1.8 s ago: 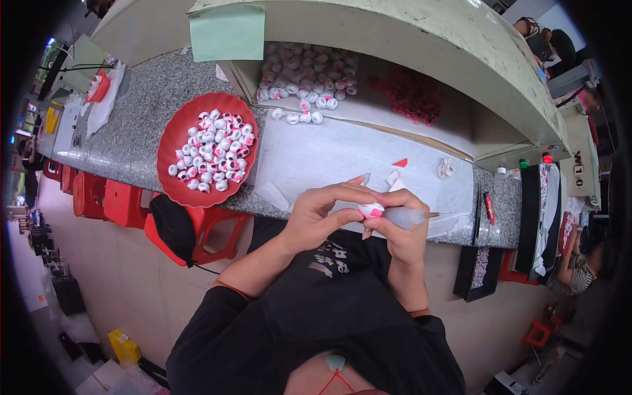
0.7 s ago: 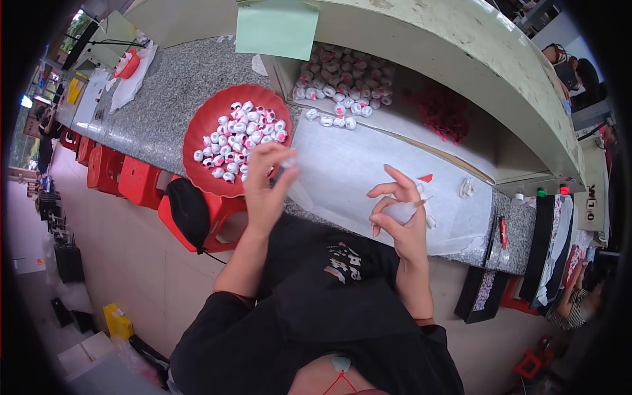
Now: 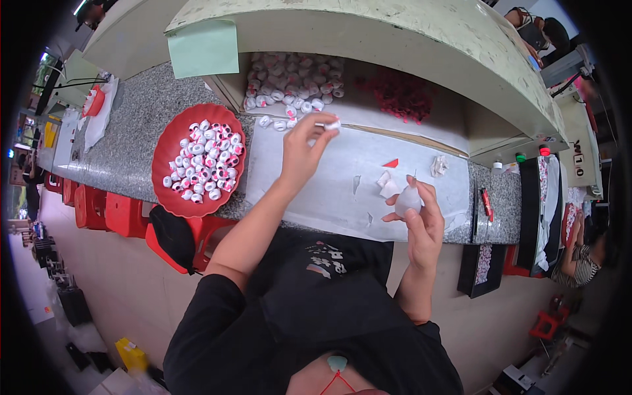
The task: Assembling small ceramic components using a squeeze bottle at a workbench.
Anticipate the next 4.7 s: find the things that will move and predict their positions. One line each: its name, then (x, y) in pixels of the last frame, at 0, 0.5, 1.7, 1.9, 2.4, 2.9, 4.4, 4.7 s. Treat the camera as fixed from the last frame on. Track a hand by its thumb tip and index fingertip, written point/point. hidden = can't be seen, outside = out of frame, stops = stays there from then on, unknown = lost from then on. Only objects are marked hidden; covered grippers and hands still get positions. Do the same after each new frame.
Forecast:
translucent squeeze bottle: (408, 201) (406, 246) (393, 256) (392, 255) (392, 253) (406, 133) (370, 210) (375, 211)
white and pink ceramic piece: (333, 124) (335, 192) (337, 197) (338, 198) (337, 197) (272, 158) (332, 195) (338, 205)
left hand: (336, 138)/(334, 128) (332, 208)/(330, 176) (337, 215)/(339, 183) (338, 216)/(341, 186) (337, 214)/(341, 189) (277, 173)/(264, 149) (326, 209)/(330, 188) (330, 217)/(334, 200)
right hand: (407, 211)/(412, 187) (381, 258)/(423, 243) (364, 264)/(406, 254) (362, 261)/(404, 252) (364, 260)/(401, 249) (394, 135)/(400, 126) (336, 213)/(343, 182) (338, 217)/(340, 192)

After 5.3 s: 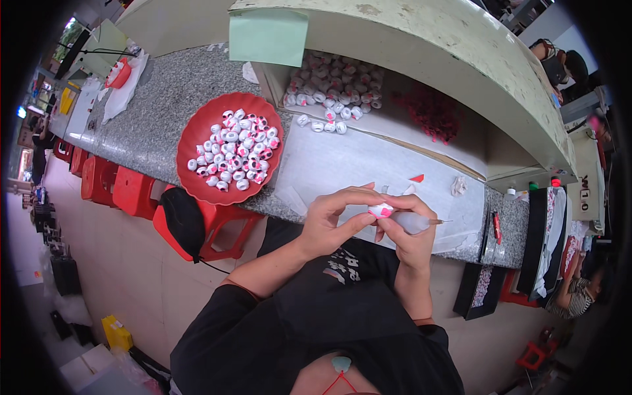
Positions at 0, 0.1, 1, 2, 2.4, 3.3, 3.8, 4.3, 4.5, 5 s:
translucent squeeze bottle: (411, 222) (410, 228) (421, 217) (428, 252) (426, 253) (423, 254) (427, 247) (423, 114) (424, 126) (418, 140)
white and pink ceramic piece: hidden hidden hidden (379, 195) (379, 197) (383, 202) (376, 196) (323, 160) stops
left hand: (371, 224)/(378, 204) (371, 229)/(377, 210) (350, 119)/(346, 107) (376, 210)/(380, 182) (376, 211)/(381, 183) (378, 219)/(389, 194) (370, 210)/(380, 188) (324, 175)/(317, 147) unknown
right hand: (378, 224)/(382, 201) (378, 227)/(383, 206) (413, 220)/(426, 196) (399, 258)/(442, 248) (397, 259)/(438, 250) (395, 260)/(435, 252) (404, 252)/(437, 244) (423, 117)/(426, 107) (417, 128)/(421, 119) (415, 143)/(418, 136)

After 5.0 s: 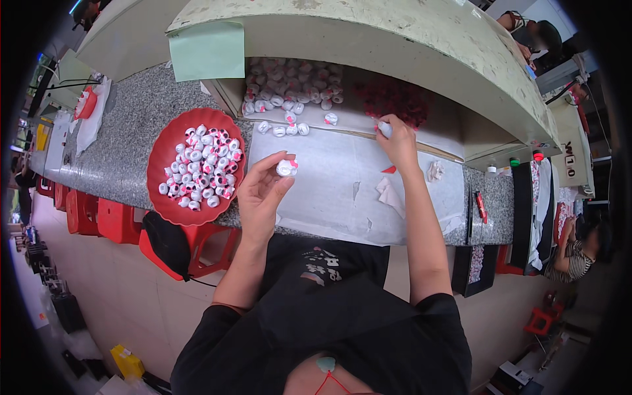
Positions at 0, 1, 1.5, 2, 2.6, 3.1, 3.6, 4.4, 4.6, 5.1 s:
translucent squeeze bottle: (385, 129) (388, 214) (382, 217) (387, 219) (380, 226) (347, 205) (395, 205) (406, 252) (401, 258) (401, 257)
white and pink ceramic piece: (286, 168) (343, 197) (344, 204) (354, 215) (348, 221) hidden hidden hidden hidden hidden
white and pink ceramic piece: (330, 118) (330, 118) (330, 118) (330, 118) (330, 118) (330, 118) (329, 119) (338, 195) (342, 198) (342, 200)
small pink insert: hidden (345, 210) (349, 208) (358, 217) (351, 223) hidden hidden hidden hidden hidden
left hand: (291, 182)/(282, 154) (338, 207)/(342, 188) (337, 217)/(341, 196) (344, 225)/(352, 208) (341, 233)/(345, 216) (225, 182)/(212, 163) (325, 126)/(325, 120) (338, 211)/(332, 183) (342, 214)/(335, 183) (341, 216)/(336, 187)
right hand: (382, 132)/(384, 125) (355, 214)/(359, 208) (353, 216)/(362, 202) (353, 225)/(359, 207) (349, 229)/(351, 212) (326, 217)/(328, 171) (393, 217)/(388, 194) (374, 261)/(417, 249) (368, 266)/(413, 254) (370, 263)/(412, 255)

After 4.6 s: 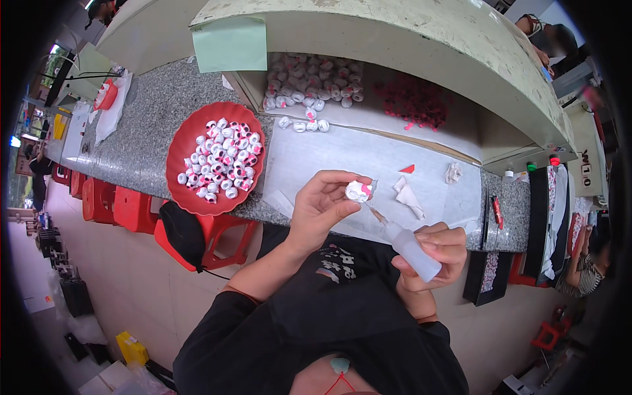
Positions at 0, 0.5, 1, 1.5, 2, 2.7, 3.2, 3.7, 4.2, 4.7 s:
translucent squeeze bottle: (415, 253) (415, 253) (411, 251) (403, 251) (430, 168) (411, 161) (411, 193) (403, 203) (390, 210) (394, 212)
white and pink ceramic piece: (358, 192) (358, 194) (361, 193) (360, 195) (299, 154) (333, 167) (364, 189) (359, 188) (361, 203) (364, 207)
small pink insert: hidden hidden hidden hidden hidden hidden (374, 188) (359, 197) (365, 207) (368, 211)
left hand: (358, 208)/(353, 177) (357, 209)/(353, 180) (359, 210)/(359, 179) (360, 212)/(361, 188) (302, 169)/(291, 144) (328, 177)/(323, 153) (361, 205)/(359, 176) (352, 201)/(356, 179) (352, 213)/(359, 194) (354, 219)/(364, 201)
right hand: (382, 260)/(427, 250) (383, 258)/(426, 250) (378, 258)/(422, 248) (380, 257)/(414, 248) (419, 177)/(429, 163) (397, 161)/(404, 152) (380, 190)/(383, 188) (371, 202)/(376, 197) (356, 217)/(366, 193) (362, 220)/(369, 199)

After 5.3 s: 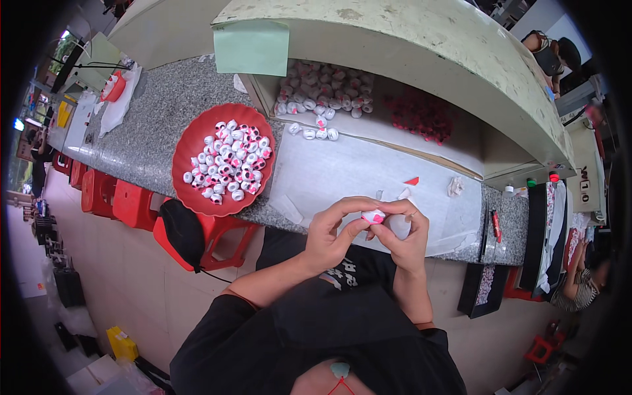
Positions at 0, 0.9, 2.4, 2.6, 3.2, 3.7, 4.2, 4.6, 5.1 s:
translucent squeeze bottle: (399, 224) (429, 225) (418, 255) (417, 255) (419, 259) (418, 261) (415, 259) (433, 177) (410, 129)
white and pink ceramic piece: hidden hidden (369, 199) (370, 201) (373, 206) (373, 208) (371, 206) (305, 160) (316, 171)
left hand: (366, 224)/(374, 207) (359, 103)/(361, 94) (367, 214)/(367, 186) unknown
right hand: (373, 228)/(378, 209) (414, 222)/(432, 210) (387, 260)/(428, 250) (386, 260)/(428, 250) (388, 263)/(432, 257) (388, 265)/(431, 258) (390, 263)/(426, 255) (425, 182)/(433, 172) (409, 136)/(415, 128)

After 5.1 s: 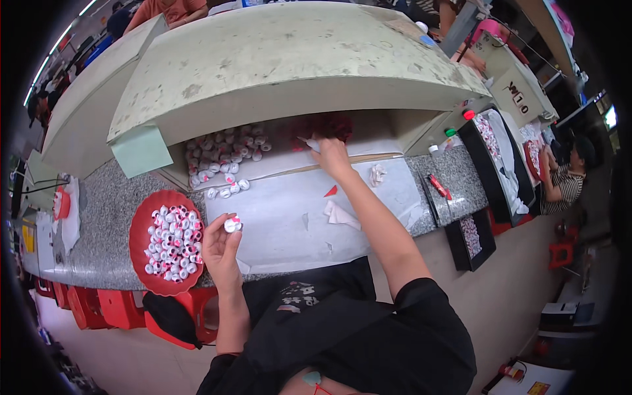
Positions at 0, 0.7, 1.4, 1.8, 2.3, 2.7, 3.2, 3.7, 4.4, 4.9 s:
translucent squeeze bottle: (313, 144) (338, 213) (326, 232) (325, 239) (326, 241) (326, 247) (290, 252) (333, 232) (345, 230) (328, 268)
white and pink ceramic piece: (233, 225) (291, 230) (287, 235) (294, 246) (295, 243) (296, 255) (252, 262) hidden hidden hidden
small pink insert: hidden (305, 222) (292, 236) (300, 248) (300, 246) (301, 256) hidden hidden hidden hidden
left hand: (239, 235)/(225, 216) (294, 243)/(283, 218) (288, 248)/(281, 229) (291, 258)/(289, 242) (291, 257)/(289, 238) (295, 268)/(293, 251) (255, 273)/(250, 265) (245, 160)/(237, 149) (270, 236)/(267, 221) (277, 246)/(266, 220)
right hand: (315, 151)/(318, 142) (311, 221)/(314, 216) (299, 242)/(305, 235) (300, 258)/(297, 239) (300, 253)/(294, 235) (303, 263)/(297, 245) (275, 272)/(261, 249) (330, 241)/(327, 226) (336, 242)/(355, 216) (308, 285)/(336, 262)

